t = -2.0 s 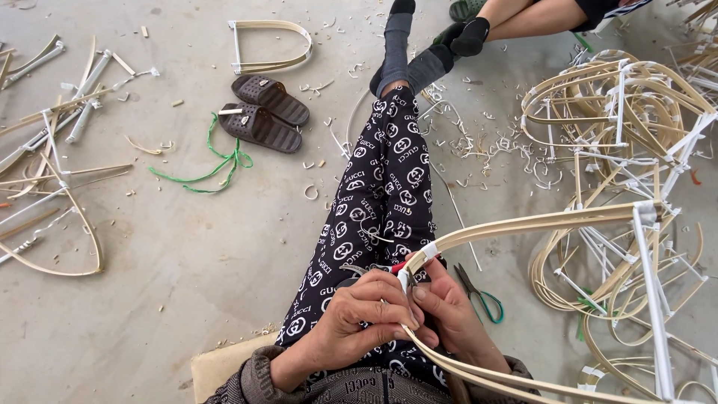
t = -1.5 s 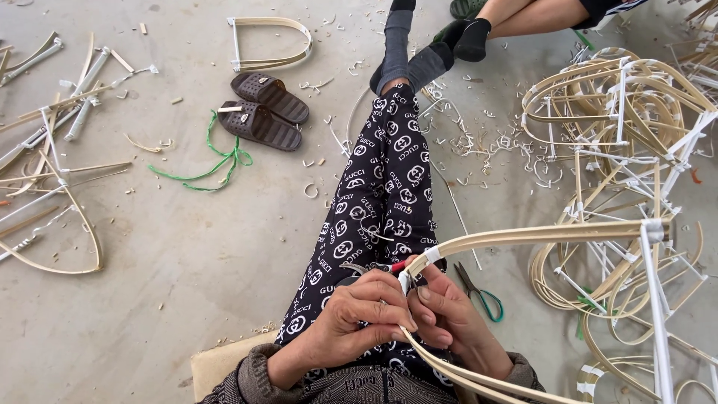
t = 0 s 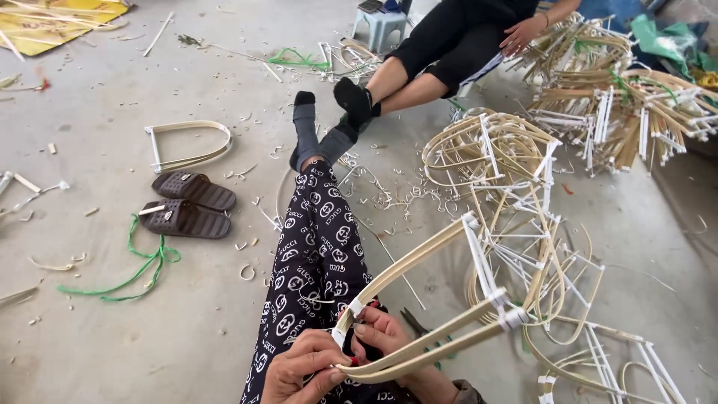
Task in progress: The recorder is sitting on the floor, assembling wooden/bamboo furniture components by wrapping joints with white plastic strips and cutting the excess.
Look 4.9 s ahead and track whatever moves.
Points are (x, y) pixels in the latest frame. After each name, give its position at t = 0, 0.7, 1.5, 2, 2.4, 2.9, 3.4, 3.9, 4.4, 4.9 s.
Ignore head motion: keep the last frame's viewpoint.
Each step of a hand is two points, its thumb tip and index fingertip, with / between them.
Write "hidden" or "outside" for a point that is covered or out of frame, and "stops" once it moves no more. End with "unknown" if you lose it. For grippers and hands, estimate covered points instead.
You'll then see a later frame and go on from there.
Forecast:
U-shaped multi-strip bamboo frame with white wraps: (432, 303) (323, 249) (345, 377) (328, 376) (326, 390) (325, 387) (327, 392) (355, 379) (341, 382) (323, 350)
knife with wooden handle: hidden outside (399, 383) outside outside outside outside outside outside (410, 394)
left hand: (341, 376)/(346, 364) (293, 282)/(298, 290) (309, 323)/(319, 312) (319, 341)/(337, 337) (317, 348)/(334, 338) (317, 347)/(334, 340) (316, 350)/(334, 343) (302, 367)/(318, 358) (295, 373)/(312, 363) (285, 367)/(300, 353)
right hand: (359, 326)/(345, 318) (374, 351)/(353, 330) (358, 319)/(346, 322) (340, 347)/(331, 334) (345, 334)/(337, 335) (338, 350)/(329, 334) (344, 343)/(336, 334) (346, 341)/(339, 327) (352, 325)/(345, 315) (370, 328)/(362, 312)

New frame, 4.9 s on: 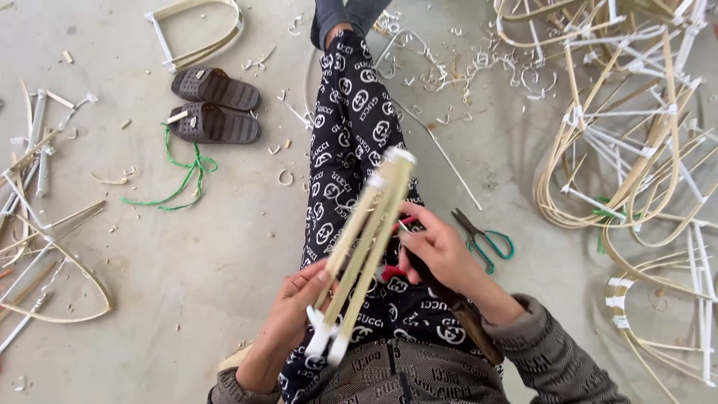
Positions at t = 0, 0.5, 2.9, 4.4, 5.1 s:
U-shaped multi-strip bamboo frame with white wraps: (361, 256) (332, 155) outside (265, 4) (265, 4)
knife with wooden handle: (454, 303) hidden hidden (499, 289) (499, 289)
left hand: (322, 272)/(338, 258) (287, 209)/(283, 184) (226, 68)/(224, 42) unknown
right hand: (411, 236)/(403, 218) (480, 235)/(476, 222) (366, 188)/(355, 178) (490, 231)/(492, 206) (606, 240)/(607, 239)

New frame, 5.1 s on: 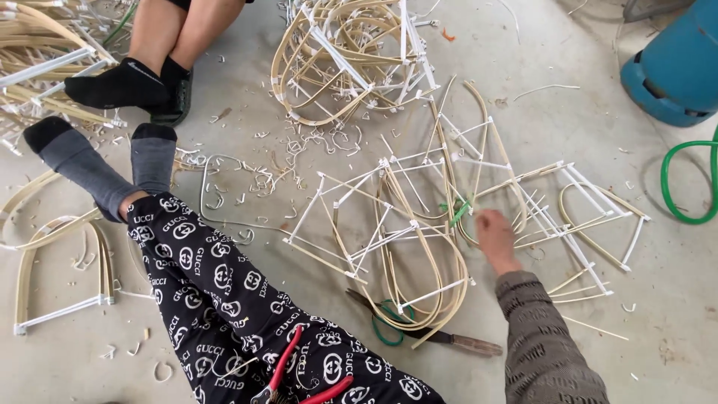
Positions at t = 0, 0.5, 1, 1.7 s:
thin bamboo frame with white crossbars: (482, 180) (447, 167) (293, 278) (202, 297)
right hand: (480, 218)/(479, 216) (532, 187)/(513, 193) (429, 214)/(412, 228) (316, 227)/(300, 191)

